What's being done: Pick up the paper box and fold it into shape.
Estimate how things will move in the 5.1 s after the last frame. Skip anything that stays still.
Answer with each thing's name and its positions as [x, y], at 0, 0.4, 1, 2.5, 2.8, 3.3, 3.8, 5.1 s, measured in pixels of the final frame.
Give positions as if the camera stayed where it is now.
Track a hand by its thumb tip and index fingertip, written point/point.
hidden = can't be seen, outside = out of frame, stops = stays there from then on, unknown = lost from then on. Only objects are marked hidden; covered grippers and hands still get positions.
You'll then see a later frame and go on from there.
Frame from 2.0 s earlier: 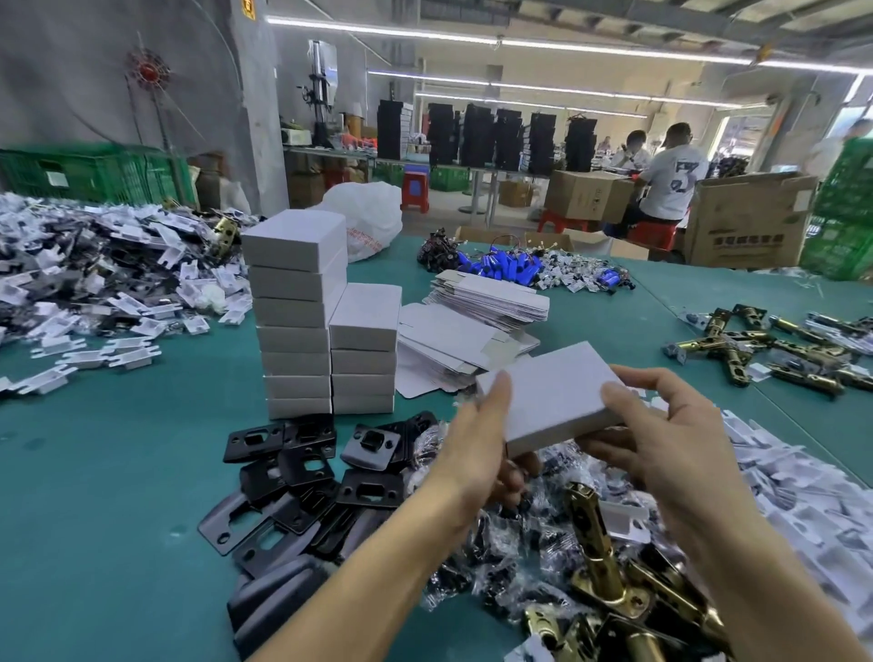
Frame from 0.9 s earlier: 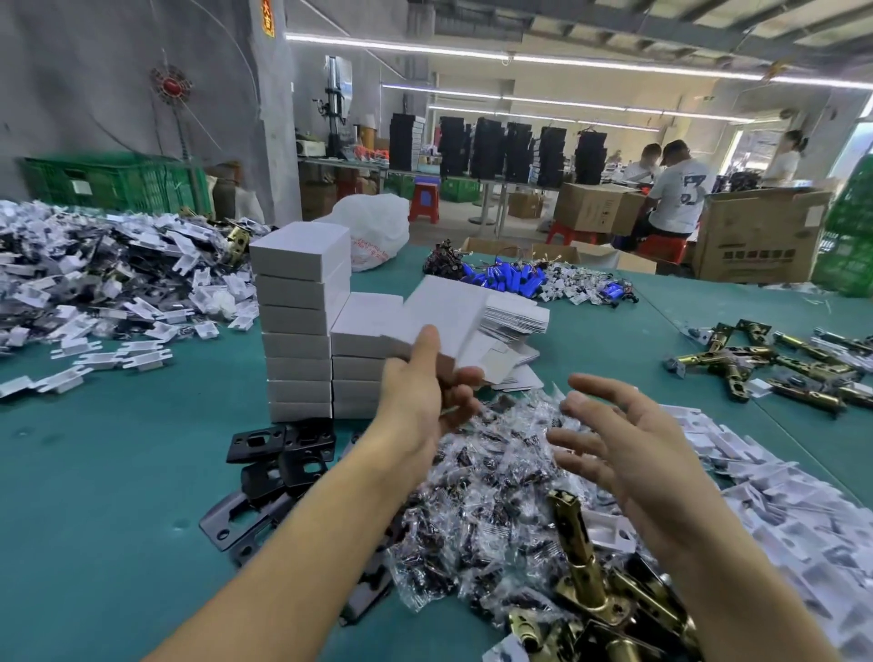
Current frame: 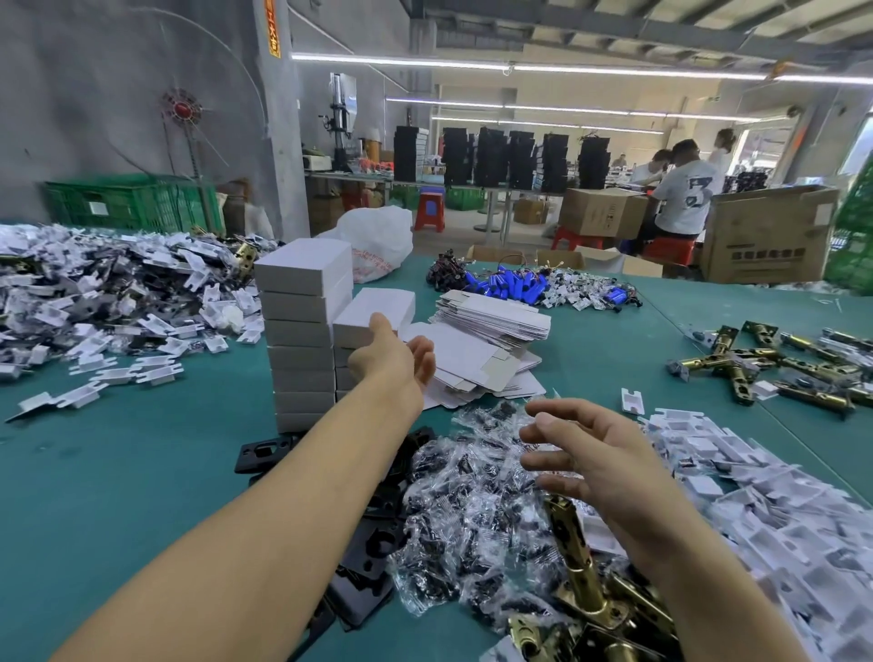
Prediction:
white folding paper box: [467, 356] [467, 356] [467, 356] [472, 353] [507, 369] [523, 352] [461, 381] [445, 368]
left hand: [377, 314]/[406, 339] [389, 321]/[399, 334] [438, 351]/[450, 376] [478, 373]/[487, 365] [529, 403]/[529, 404] [552, 388]/[487, 346] [524, 381]/[436, 337] [527, 417]/[462, 330]
right hand: [538, 417]/[524, 410] [540, 418]/[525, 411] [537, 426]/[526, 420] [540, 444]/[534, 441] [603, 397]/[602, 406] [561, 424]/[560, 395] [530, 448]/[490, 401] [553, 406]/[536, 347]

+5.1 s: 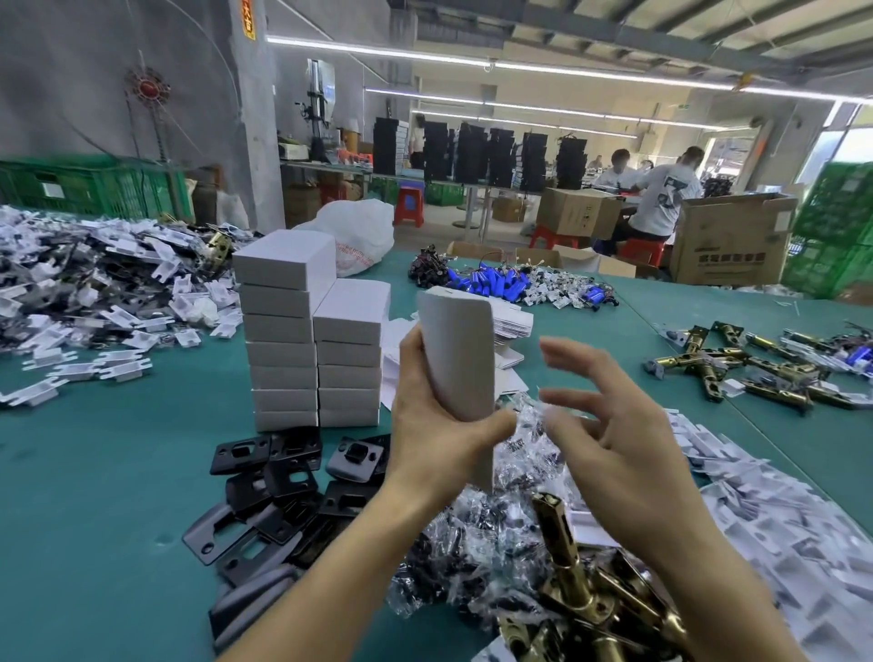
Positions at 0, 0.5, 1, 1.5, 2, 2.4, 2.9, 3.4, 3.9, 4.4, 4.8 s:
white folding paper box: [460, 371] [502, 444] [486, 463] [505, 468] [521, 457] [501, 451] [488, 466] [492, 482] [494, 482] [501, 483] [514, 458]
left hand: [518, 416]/[453, 328] [526, 420]/[517, 367] [502, 393]/[535, 392] [439, 355]/[489, 362] [531, 383]/[515, 340] [506, 370]/[470, 307] [476, 372]/[482, 391] [475, 375]/[479, 424] [465, 376]/[477, 414] [470, 380]/[471, 381] [575, 483]/[509, 368]
right hand: [544, 405]/[530, 347] [539, 399]/[512, 369] [525, 407]/[515, 351] [498, 417]/[523, 353] [514, 386]/[533, 337] [539, 374]/[515, 331] [511, 420]/[509, 399] [519, 454]/[528, 439] [528, 398]/[508, 403] [515, 418]/[517, 395] [548, 412]/[544, 375]

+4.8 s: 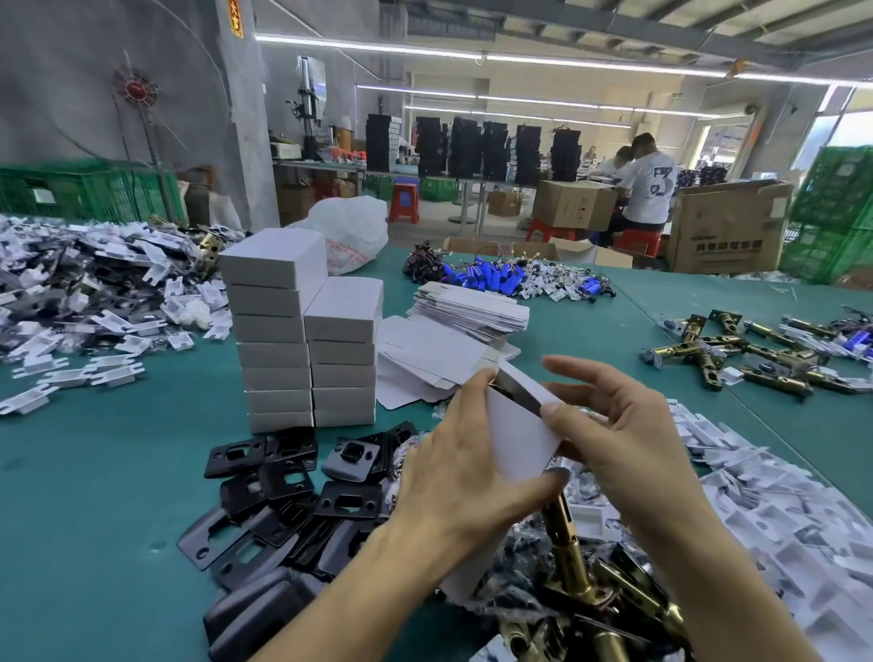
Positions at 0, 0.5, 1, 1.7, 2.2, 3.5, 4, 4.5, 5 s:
white folding paper box: [510, 453] [516, 442] [513, 439] [502, 430] [493, 423] [495, 382] [477, 380] [448, 385] [538, 440]
brass door latch: [565, 543] [565, 543] [565, 543] [565, 543] [565, 543] [565, 543] [565, 543] [569, 521] [604, 376]
left hand: [572, 477]/[503, 362] [557, 485]/[513, 349] [552, 476]/[497, 369] [552, 445]/[501, 366] [537, 431]/[490, 369] [518, 387]/[521, 373] [499, 379]/[482, 364] [470, 380]/[449, 369] [547, 485]/[537, 439]
right hand: [544, 406]/[539, 368] [534, 403]/[531, 396] [534, 394]/[541, 395] [520, 427]/[495, 388] [504, 417]/[485, 382] [520, 406]/[529, 351] [506, 439]/[516, 401] [551, 443]/[561, 467] [664, 326]/[666, 302]

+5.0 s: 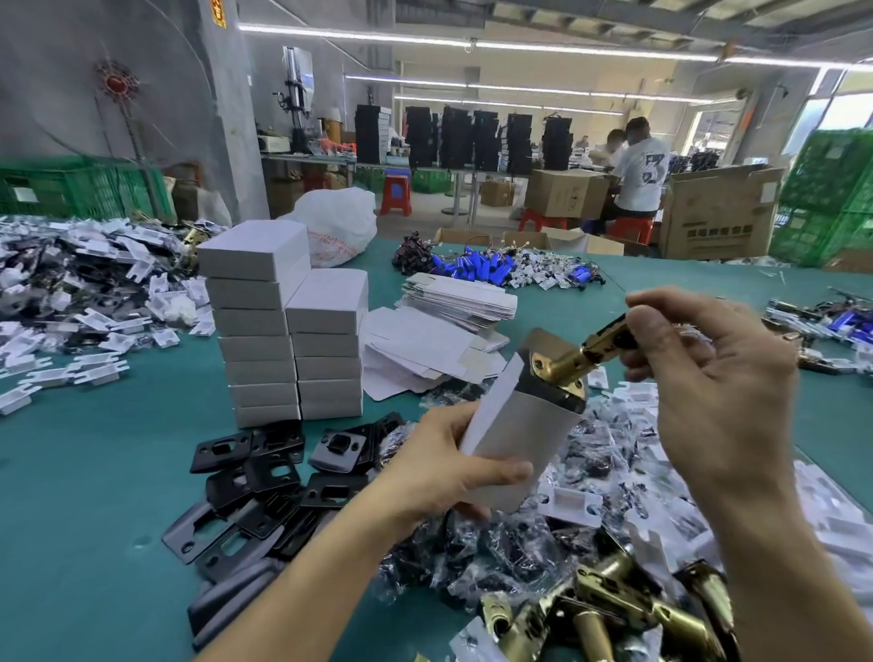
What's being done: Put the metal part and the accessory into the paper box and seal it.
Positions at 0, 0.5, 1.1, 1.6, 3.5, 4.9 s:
white folding paper box: [521, 426] [519, 415] [461, 361] [466, 374] [483, 428] [495, 404]
white plastic insert: [570, 505] [570, 505] [570, 505] [566, 476] hidden hidden
black metal strike plate: [337, 450] [337, 450] [337, 450] [337, 450] [337, 450] [507, 342]
left hand: [530, 469]/[520, 425] [535, 466]/[525, 426] [493, 403]/[472, 379] [496, 407]/[474, 383] [497, 451]/[488, 456] [508, 428]/[499, 391]
right hand: [639, 308]/[640, 284] [537, 370]/[526, 348] [610, 378]/[600, 377] [585, 472]/[589, 474] [475, 359]/[472, 380] [528, 352]/[515, 331]

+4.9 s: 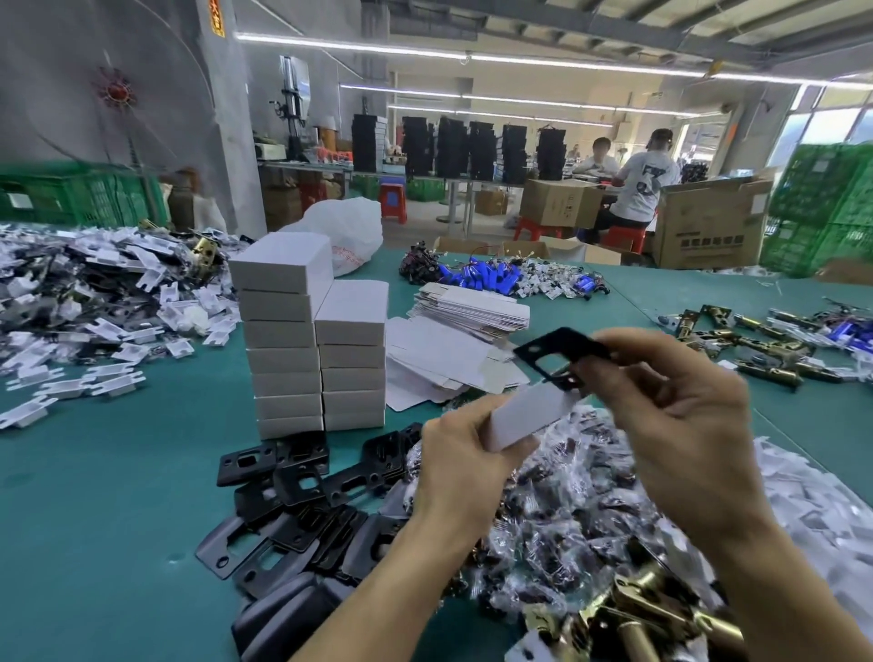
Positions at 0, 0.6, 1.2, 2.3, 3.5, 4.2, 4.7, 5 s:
white folding paper box: [527, 415] [535, 412] [548, 430] [550, 439] [479, 376] [494, 391] [502, 404] [537, 437]
black metal strike plate: [561, 358] [578, 384] [572, 412] hidden hidden hidden hidden hidden
small clear bag of screws: hidden hidden hidden hidden hidden [542, 501] [600, 388] [568, 394]
left hand: [541, 439]/[531, 402] [552, 451]/[541, 412] [563, 480]/[560, 437] [563, 487]/[559, 437] [538, 438]/[512, 407] [517, 409]/[503, 392] [533, 445]/[516, 426] [559, 486]/[547, 461]
right hand: [580, 367]/[568, 347] [601, 382]/[583, 365] [585, 408]/[548, 396] [590, 424]/[559, 412] [561, 502]/[556, 484] [534, 508]/[523, 495] [596, 379]/[605, 373] [574, 382]/[575, 371]

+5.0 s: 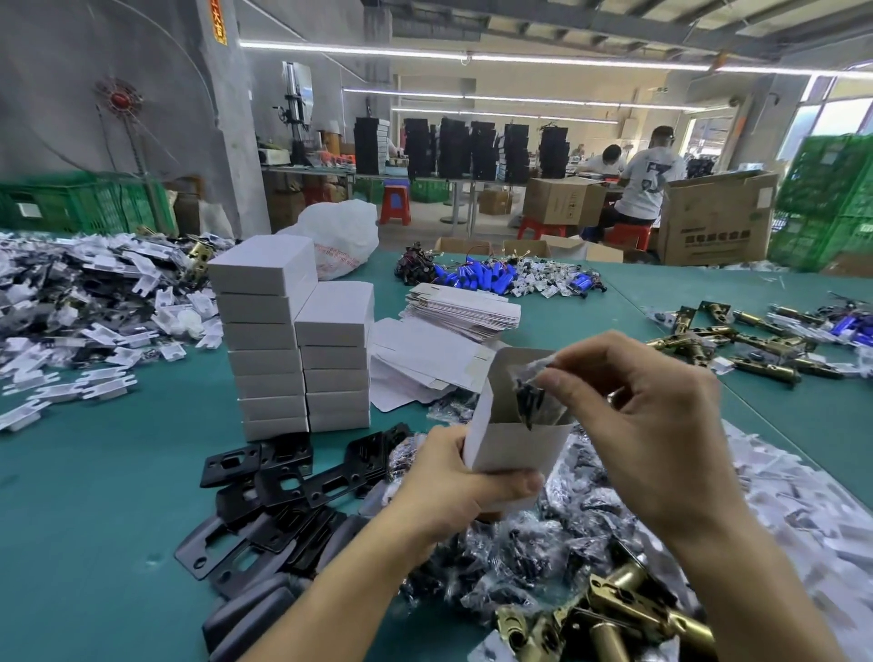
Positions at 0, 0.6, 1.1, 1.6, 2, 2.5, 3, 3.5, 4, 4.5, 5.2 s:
white folding paper box: [514, 437] [522, 454] [522, 459] [512, 458] [514, 462] [507, 453] [503, 465] [514, 473] [509, 479] stops
small clear bag of screws: [533, 392] [534, 373] [524, 415] hidden hidden hidden hidden hidden hidden hidden hidden
left hand: [535, 486]/[525, 460] [540, 499]/[531, 472] [541, 485]/[536, 462] [538, 500]/[533, 480] [539, 503]/[544, 480] [530, 490]/[527, 466] [537, 491]/[522, 457] [528, 431]/[516, 409] [530, 435]/[514, 430] [520, 424]/[491, 409] [514, 416]/[490, 395]
right hand: [539, 380]/[540, 369] [548, 365]/[567, 364] [529, 415]/[531, 416] [505, 435]/[481, 423] [504, 445]/[484, 434] [499, 448]/[490, 429] [516, 431]/[506, 413] [525, 432]/[510, 427] [546, 381]/[524, 356] [528, 426]/[529, 406] [530, 427]/[531, 420]

